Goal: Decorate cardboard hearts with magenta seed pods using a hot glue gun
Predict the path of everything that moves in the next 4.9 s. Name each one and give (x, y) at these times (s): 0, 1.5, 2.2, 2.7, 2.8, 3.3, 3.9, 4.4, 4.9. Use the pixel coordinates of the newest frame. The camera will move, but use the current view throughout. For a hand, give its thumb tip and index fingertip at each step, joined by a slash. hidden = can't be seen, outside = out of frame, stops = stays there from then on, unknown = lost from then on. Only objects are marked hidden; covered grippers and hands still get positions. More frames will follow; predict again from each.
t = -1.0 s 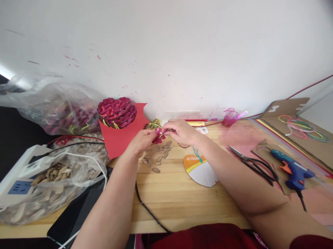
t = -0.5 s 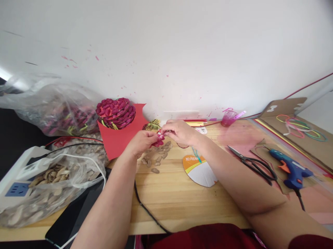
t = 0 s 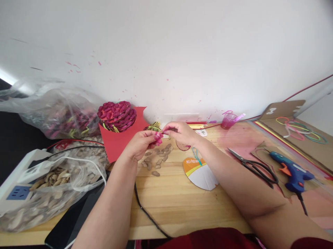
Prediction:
magenta seed pod flower with green stem: (158, 138) (139, 123) (160, 135) (160, 140) (160, 139) (145, 126) (149, 129) stops
loose magenta seed pod pieces: hidden hidden hidden hidden hidden (164, 133) (164, 131) (166, 129) (174, 121)
left hand: (162, 135)/(161, 137) (134, 114)/(135, 116) (163, 132)/(162, 135) (164, 134)/(164, 136) (164, 134)/(164, 136) (143, 120)/(142, 121) (150, 123)/(149, 124) stops
right hand: (164, 132)/(162, 134) (158, 134)/(157, 141) (163, 129)/(163, 135) (163, 128)/(162, 131) (163, 128)/(161, 131) (168, 133)/(166, 133) (162, 136)/(163, 133) (163, 136)/(164, 133) (170, 126)/(172, 126)

